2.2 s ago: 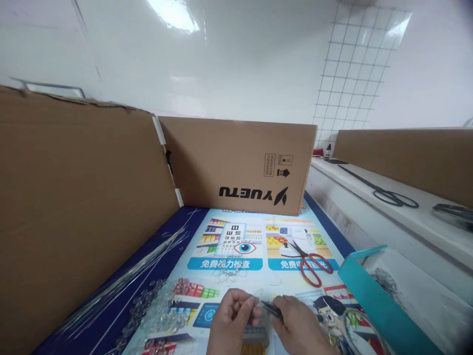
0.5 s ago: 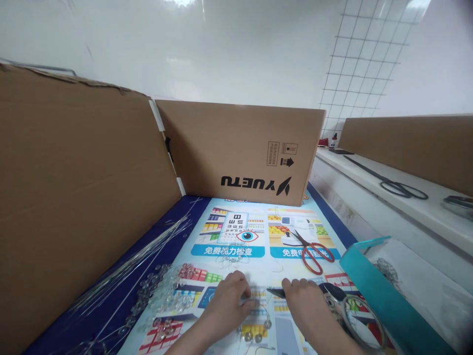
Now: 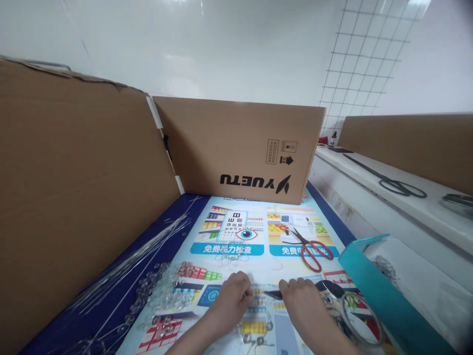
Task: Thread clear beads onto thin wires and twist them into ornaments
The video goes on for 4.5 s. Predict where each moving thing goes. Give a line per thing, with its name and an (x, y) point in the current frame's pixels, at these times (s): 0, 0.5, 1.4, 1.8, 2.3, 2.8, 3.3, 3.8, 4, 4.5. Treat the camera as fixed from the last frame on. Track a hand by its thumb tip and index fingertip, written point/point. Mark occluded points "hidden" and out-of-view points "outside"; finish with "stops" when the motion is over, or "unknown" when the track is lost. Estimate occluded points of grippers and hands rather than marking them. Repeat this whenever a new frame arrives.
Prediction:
small dark pliers: (277, 295) (276, 300) (275, 298) (279, 294) (272, 301) (269, 304) (269, 305) (269, 302) (269, 302) (279, 290)
left hand: (245, 297)/(249, 302) (247, 297)/(249, 303) (259, 300)/(264, 303) (256, 293)/(258, 298) (258, 296)/(258, 299) (257, 294)/(254, 299) (258, 293)/(256, 299) (261, 288)/(256, 297) (261, 288)/(256, 297) (260, 287)/(252, 294)
right hand: (296, 296)/(288, 295) (292, 297)/(285, 298) (291, 297)/(284, 296) (292, 294)/(285, 293) (285, 297)/(280, 297) (283, 299)/(279, 299) (283, 298)/(279, 299) (283, 299)/(279, 297) (283, 298)/(279, 298) (280, 295)/(283, 295)

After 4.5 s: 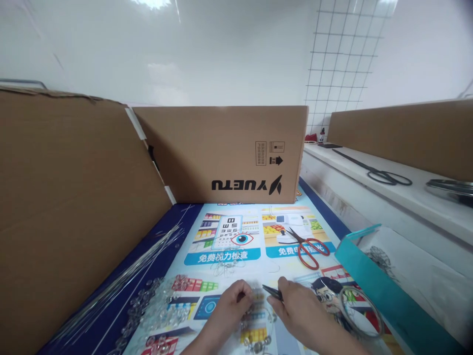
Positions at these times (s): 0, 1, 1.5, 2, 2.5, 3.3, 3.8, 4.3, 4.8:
small dark pliers: (276, 293) (273, 297) (268, 308) (266, 310) (267, 312) (267, 312) (277, 290) (269, 309) (269, 311)
left hand: (256, 292)/(249, 300) (252, 286)/(248, 295) (254, 291)/(250, 296) (256, 300)/(256, 304) (258, 303)/(258, 308) (256, 302)/(258, 310) (255, 299)/(257, 308) (256, 303)/(258, 308) (260, 301)/(257, 307)
right hand: (276, 298)/(281, 297) (272, 302)/(277, 299) (267, 315)/(276, 307) (266, 319)/(274, 308) (265, 321)/(275, 310) (267, 321)/(275, 308) (272, 297)/(282, 294) (268, 321)/(276, 307) (267, 323)/(275, 310)

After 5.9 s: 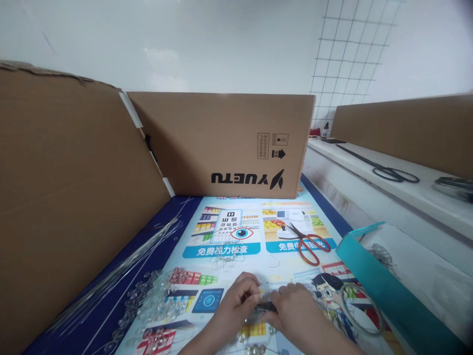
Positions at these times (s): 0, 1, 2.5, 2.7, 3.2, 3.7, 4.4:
small dark pliers: (268, 307) (269, 308) (277, 298) (277, 300) (272, 303) (274, 295) (277, 288)
clear bead and wire ornament: (256, 323) (256, 322) (254, 317) (253, 316) (254, 314) (255, 308) (255, 306)
left hand: (261, 294)/(259, 302) (261, 296)/(256, 304) (255, 285)/(252, 292) (255, 284)/(252, 290) (252, 281)/(249, 288) stops
right hand: (263, 318)/(274, 306) (262, 317)/(277, 310) (285, 314)/(281, 316) (284, 314)/(283, 317) (278, 316)/(278, 311) (275, 305)/(280, 306) (271, 304)/(270, 300)

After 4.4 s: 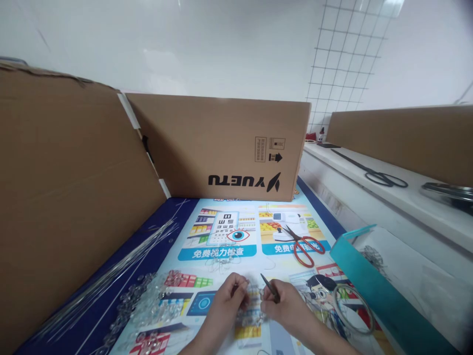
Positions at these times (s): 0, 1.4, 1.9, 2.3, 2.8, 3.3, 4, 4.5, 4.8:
small dark pliers: (272, 289) (275, 286) (271, 290) (265, 304) (267, 304) (271, 292) (270, 293) (269, 297) (266, 303)
left hand: (249, 282)/(246, 291) (255, 295)/(254, 305) (249, 292)/(245, 304) (249, 289)/(246, 301) (251, 292)/(252, 303) (251, 291)/(257, 293) (248, 287)/(254, 284) stops
right hand: (266, 305)/(265, 301) (269, 294)/(267, 298) (266, 298)/(264, 302) (264, 306)/(265, 313) (263, 305)/(263, 311) (264, 300)/(263, 303) (264, 303)/(263, 306) (264, 304)/(271, 300) (260, 314)/(272, 304)

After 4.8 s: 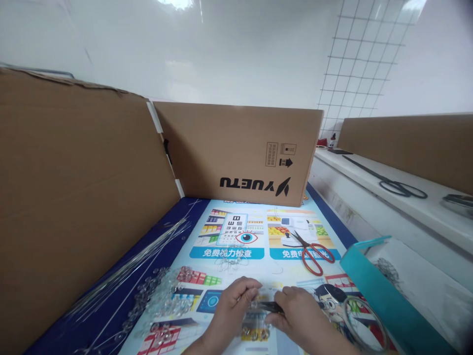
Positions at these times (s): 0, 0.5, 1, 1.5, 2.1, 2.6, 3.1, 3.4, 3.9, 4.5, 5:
small dark pliers: (273, 308) (272, 310) (273, 311) (273, 311) (273, 312) (274, 308) (274, 308) (272, 309) (270, 311) (271, 310) (278, 294)
left hand: (255, 288)/(261, 289) (258, 290)/(264, 293) (261, 295)/(259, 298) (260, 296)/(260, 301) (259, 295)/(258, 299) (262, 299)/(258, 301) (259, 293)/(257, 300) stops
right hand: (267, 318)/(279, 310) (266, 321)/(277, 311) (269, 318)/(279, 314) (270, 319)/(280, 317) (269, 320)/(280, 319) (270, 316)/(281, 315) (270, 313)/(281, 315) (270, 317)/(280, 317) (267, 320)/(278, 319) (268, 317)/(280, 317) (272, 302)/(276, 307)

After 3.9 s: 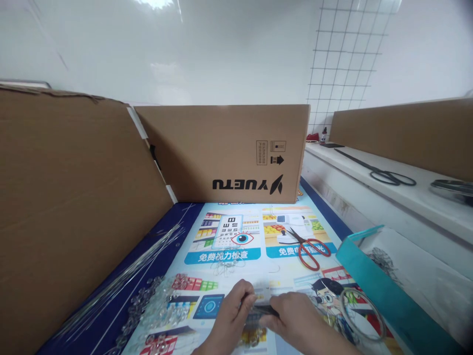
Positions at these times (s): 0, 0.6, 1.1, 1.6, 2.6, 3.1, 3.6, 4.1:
small dark pliers: (267, 311) (268, 309) (274, 293) (273, 292) (275, 301) (273, 306) stops
clear bead and wire ornament: (253, 324) (253, 324) (255, 322) (258, 325) (256, 321) (259, 317) stops
right hand: (263, 320)/(275, 318) (265, 317)/(277, 316) (268, 301)/(272, 306) (261, 306)/(265, 306) (272, 308)/(280, 309) (274, 313)/(282, 308) (276, 313)/(280, 308) (280, 312)/(280, 308)

